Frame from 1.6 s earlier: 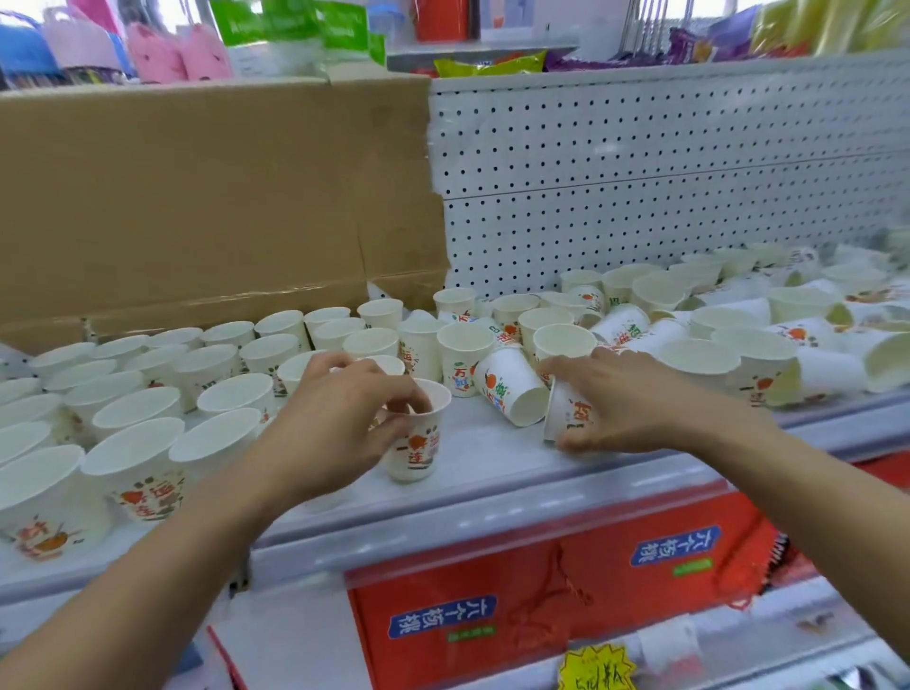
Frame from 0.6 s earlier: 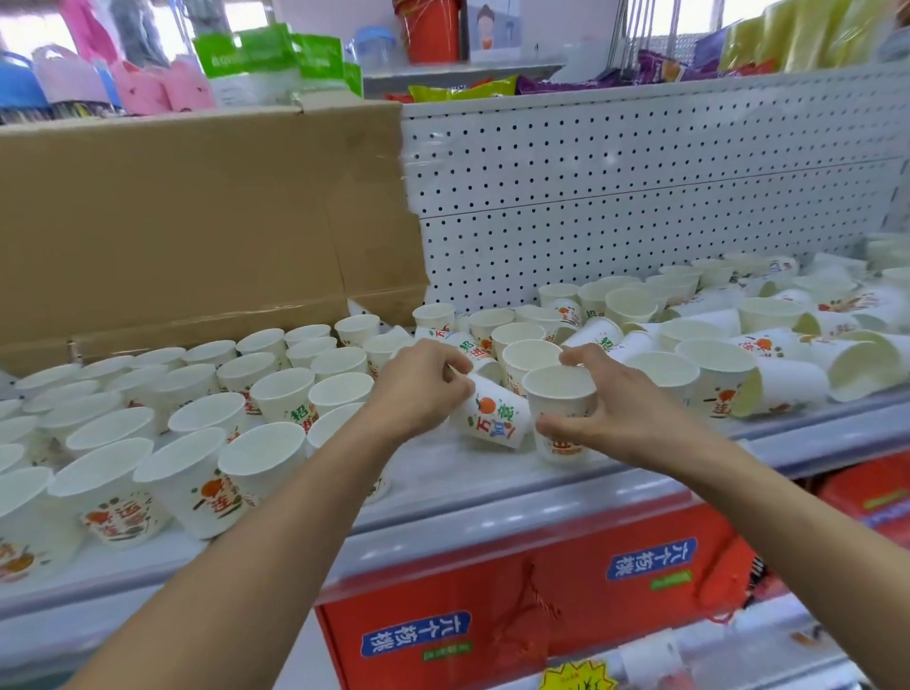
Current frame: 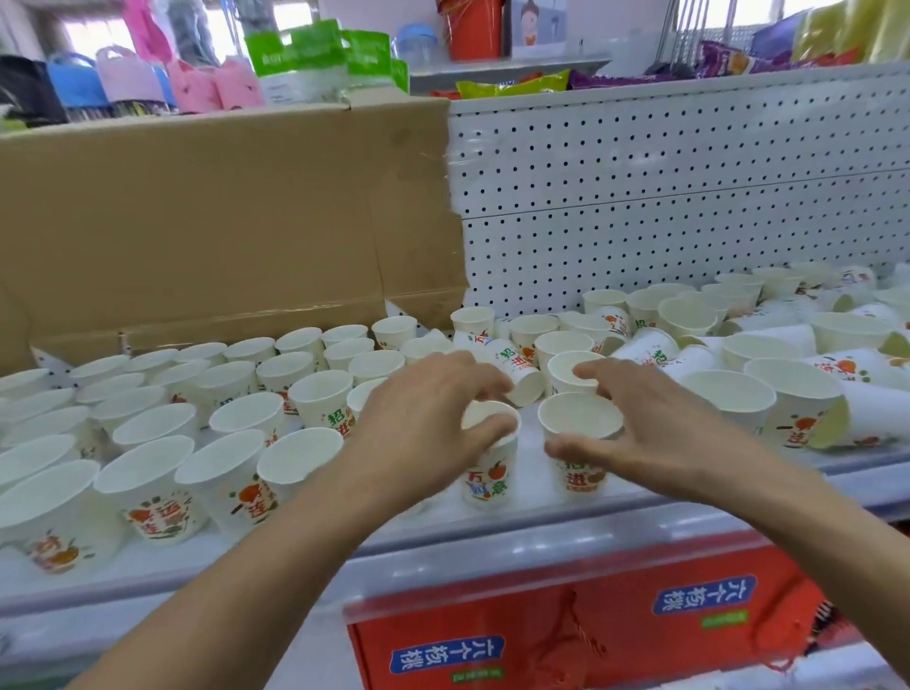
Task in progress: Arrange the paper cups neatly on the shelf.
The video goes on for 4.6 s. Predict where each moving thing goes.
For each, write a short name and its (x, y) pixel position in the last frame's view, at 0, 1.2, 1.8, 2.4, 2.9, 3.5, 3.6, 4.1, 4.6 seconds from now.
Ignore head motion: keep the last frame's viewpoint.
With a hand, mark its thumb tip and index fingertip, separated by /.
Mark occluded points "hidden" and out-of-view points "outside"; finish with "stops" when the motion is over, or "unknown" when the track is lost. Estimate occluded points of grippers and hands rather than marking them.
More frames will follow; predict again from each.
printed white paper cup: (580, 441) (538, 485) stops
printed white paper cup: (489, 450) (424, 486) stops
printed white paper cup: hidden (414, 344) (412, 345) (407, 356) (409, 360) (454, 359) stops
printed white paper cup: hidden (432, 315) (432, 315) (432, 315) (439, 331) (454, 341) (454, 341) (454, 341) (472, 338)
left hand: (517, 409)/(515, 383) (421, 292)/(438, 289) (423, 325)/(447, 318) (409, 335)/(410, 335) (384, 344)/(397, 347) (432, 303)/(442, 306) (455, 300)/(466, 303) (475, 312)/(469, 316) (503, 330)/(530, 308)
right hand: (545, 439)/(568, 359) (486, 338)/(472, 332) (483, 351)/(486, 345) (477, 318)/(459, 327) (454, 330)/(449, 332) (518, 283)/(509, 284) (531, 297)/(522, 300) (502, 309)/(506, 312) (540, 320)/(532, 327)

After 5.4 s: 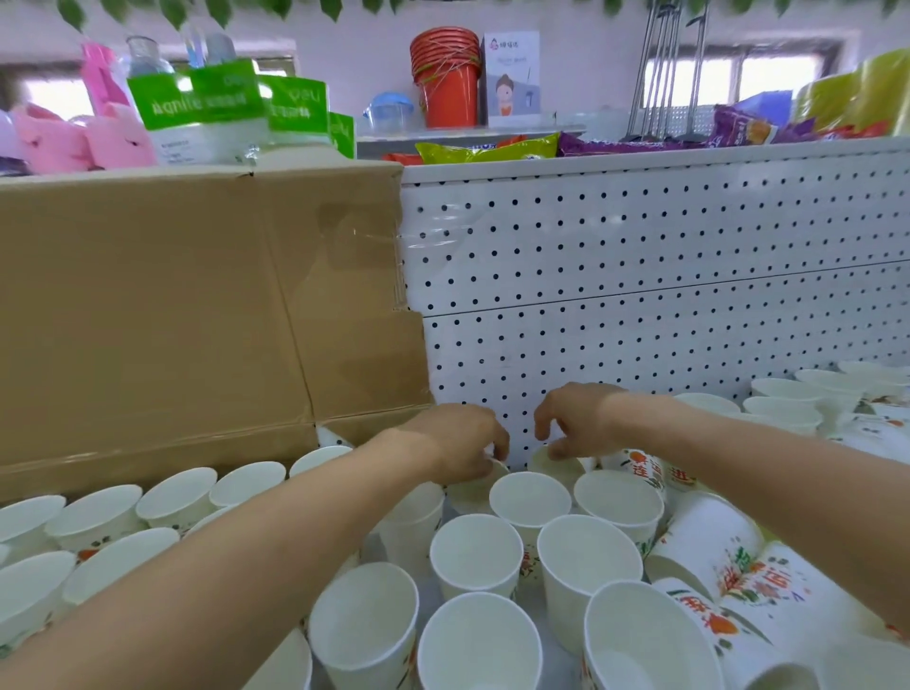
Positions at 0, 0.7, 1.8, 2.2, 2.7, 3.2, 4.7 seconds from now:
printed white paper cup: (476, 487) (476, 464) (497, 451) (497, 451) (497, 451) (497, 451) hidden
printed white paper cup: (557, 465) (545, 449) stops
left hand: (499, 457)/(505, 448) (455, 429)/(462, 418) (492, 460)/(497, 444) (517, 450)/(500, 433) (614, 566)/(623, 551) (568, 538)/(577, 524) outside
right hand: (543, 450)/(534, 434) (563, 421)/(561, 420) (603, 449)/(626, 459) (639, 457)/(643, 469) (673, 532)/(658, 517) (650, 516)/(637, 510) outside

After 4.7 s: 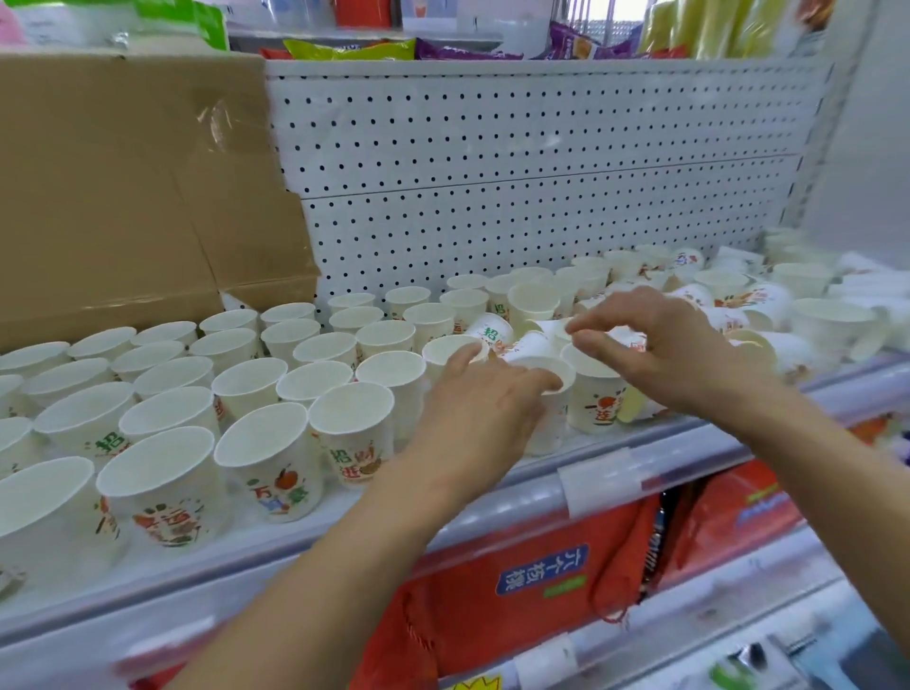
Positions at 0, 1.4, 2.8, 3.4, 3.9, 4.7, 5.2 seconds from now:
printed white paper cup: (543, 403) (441, 431) (444, 405) stops
printed white paper cup: hidden (468, 373) (447, 356) stops
printed white paper cup: hidden (510, 357) (505, 393) (505, 398) (499, 406) stops
printed white paper cup: hidden hidden (481, 328) (496, 352) stops
printed white paper cup: hidden hidden hidden (562, 293) (543, 295) (514, 305) (513, 297)
left hand: (546, 394)/(564, 367) (478, 345)/(466, 358) (559, 402)/(509, 358) (564, 387)/(537, 384) (514, 303)/(499, 298) (457, 281)/(451, 284) (490, 304)/(507, 299)
right hand: (577, 340)/(568, 334) (532, 350)/(508, 331) (488, 319)/(499, 324) (522, 268)/(514, 272) (553, 306)/(536, 305) (527, 286)/(490, 301) (542, 274)/(515, 275)

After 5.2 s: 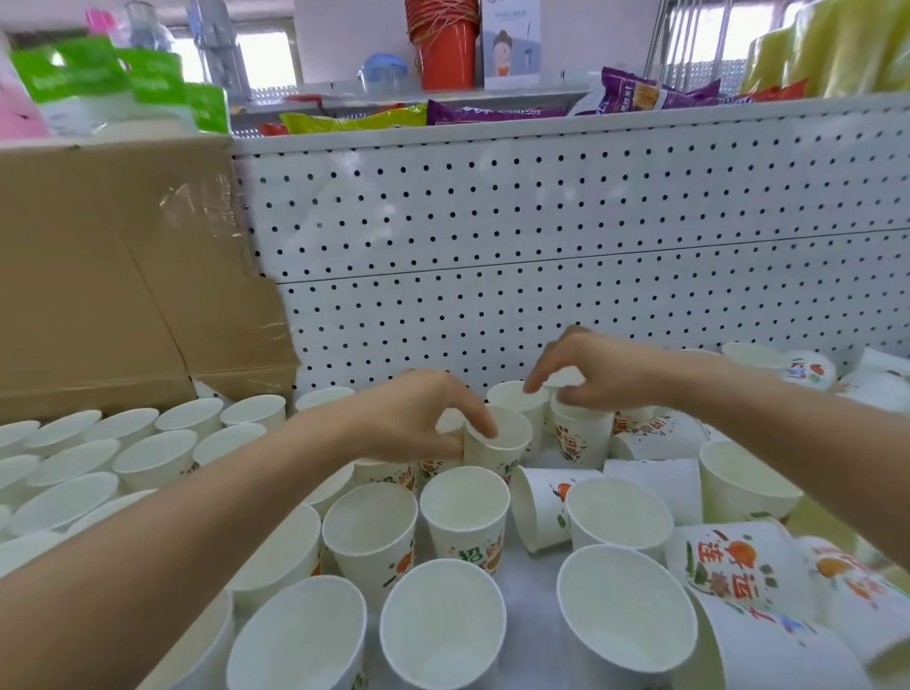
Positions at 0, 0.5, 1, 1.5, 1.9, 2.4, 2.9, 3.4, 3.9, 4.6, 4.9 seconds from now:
printed white paper cup: (498, 441) (498, 443) (509, 443) (509, 427) (509, 415) hidden hidden hidden hidden hidden hidden
printed white paper cup: (546, 506) (546, 506) (546, 506) (550, 506) (548, 500) (539, 467) (529, 489) (538, 524) hidden hidden hidden
printed white paper cup: (661, 487) (661, 487) (661, 487) (658, 482) (672, 487) (652, 450) (662, 478) (667, 481) (650, 491) (656, 495) (624, 494)
printed white paper cup: (619, 516) (619, 516) (619, 516) (619, 516) (619, 516) (619, 516) (619, 516) (626, 509) (598, 509) (558, 524) (558, 524)
printed white paper cup: hidden hidden hidden hidden (687, 448) (687, 448) (687, 448) (687, 448) (687, 448) (686, 437) (669, 463)
left hand: (468, 442)/(497, 434) (480, 451)/(498, 442) (498, 444)/(519, 434) (565, 510)/(565, 455) (576, 543)/(560, 462) (559, 480)/(559, 419) (565, 506)/(561, 426) (593, 501)/(621, 506) (571, 515)/(598, 518) (640, 484)/(650, 474) (629, 471)/(621, 469)
right hand: (562, 393)/(524, 391) (533, 393)/(506, 385) (661, 471)/(642, 453) (668, 519)/(644, 465) (683, 537)/(658, 473) (667, 497)/(605, 418) (671, 506)/(603, 421) (671, 486)/(661, 480) (669, 401)/(662, 402) (666, 418)/(680, 420) (671, 422)/(685, 426)

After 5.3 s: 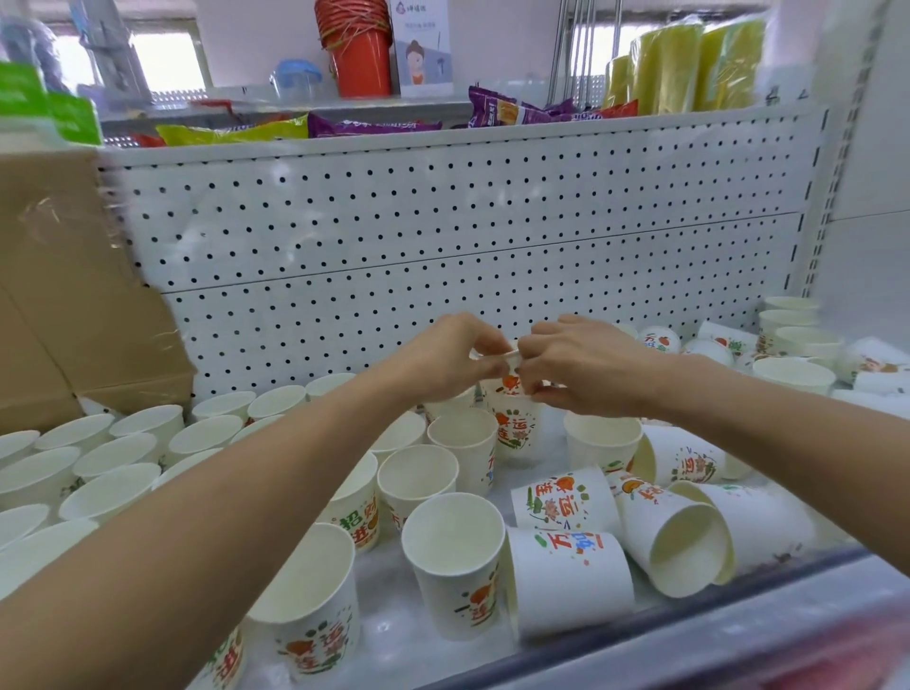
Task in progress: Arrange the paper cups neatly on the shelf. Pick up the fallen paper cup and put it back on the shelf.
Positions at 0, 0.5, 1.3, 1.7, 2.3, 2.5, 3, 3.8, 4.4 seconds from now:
printed white paper cup: (455, 562) (455, 562) (455, 562) (466, 571) (435, 579) (424, 582) (396, 590) stops
printed white paper cup: (567, 580) (567, 580) (567, 580) (567, 580) (530, 585) (525, 560) (489, 542) (479, 526) (479, 526)
printed white paper cup: (564, 502) (564, 502) (564, 502) (564, 502) (567, 505) (562, 480) (546, 491) stops
printed white paper cup: (518, 423) (567, 399) (571, 400) (571, 400) (571, 400) hidden hidden hidden hidden
printed white paper cup: (502, 377) (511, 374) (521, 427) (521, 427) (521, 427) (521, 427) hidden hidden hidden
left hand: (509, 365)/(514, 359) (501, 377)/(503, 379) (556, 415)/(545, 399) (534, 637)/(533, 509) (541, 662)/(501, 528) (549, 616)/(523, 494) (494, 556)/(523, 485) outside/(515, 671) outside
right hand: (526, 389)/(533, 390) (574, 373)/(580, 380) (590, 434)/(578, 422) (607, 521)/(539, 461) (593, 542)/(545, 471) (569, 515)/(533, 441) (570, 520)/(498, 429) outside/(608, 615) outside

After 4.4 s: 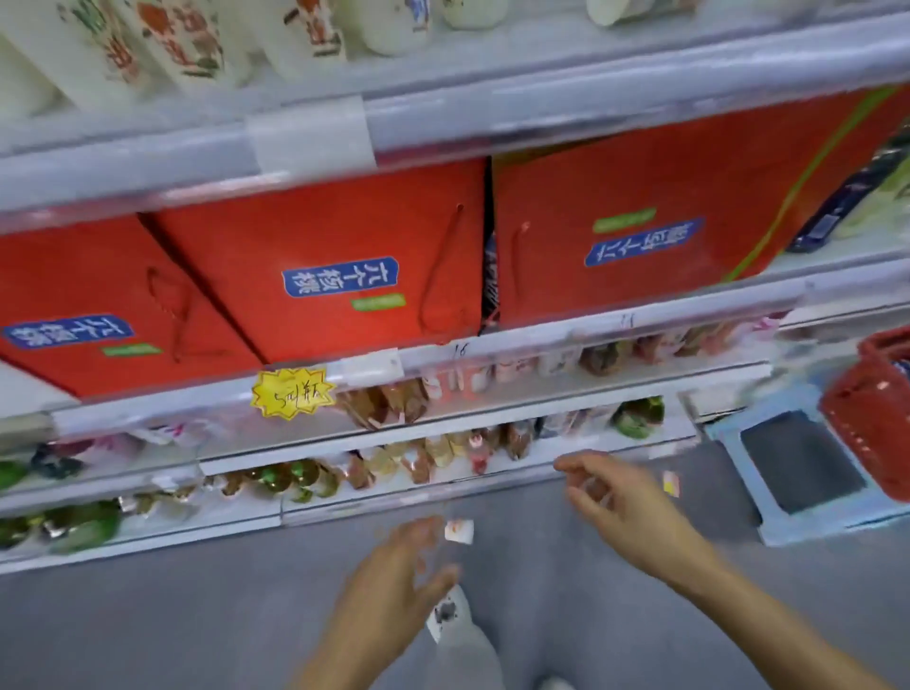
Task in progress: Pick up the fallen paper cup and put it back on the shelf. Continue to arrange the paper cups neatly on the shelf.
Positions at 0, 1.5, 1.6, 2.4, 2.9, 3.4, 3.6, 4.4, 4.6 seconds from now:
printed white paper cup: (459, 531) (460, 554) (462, 559) (582, 514) outside outside outside outside outside
left hand: (460, 565)/(456, 517) (438, 576)/(435, 564) (440, 574)/(433, 555) (654, 600)/(571, 410) outside outside outside outside outside
right hand: (566, 490)/(550, 471) (468, 559)/(468, 557) (471, 565)/(469, 563) (681, 531)/(632, 480) outside outside outside outside outside

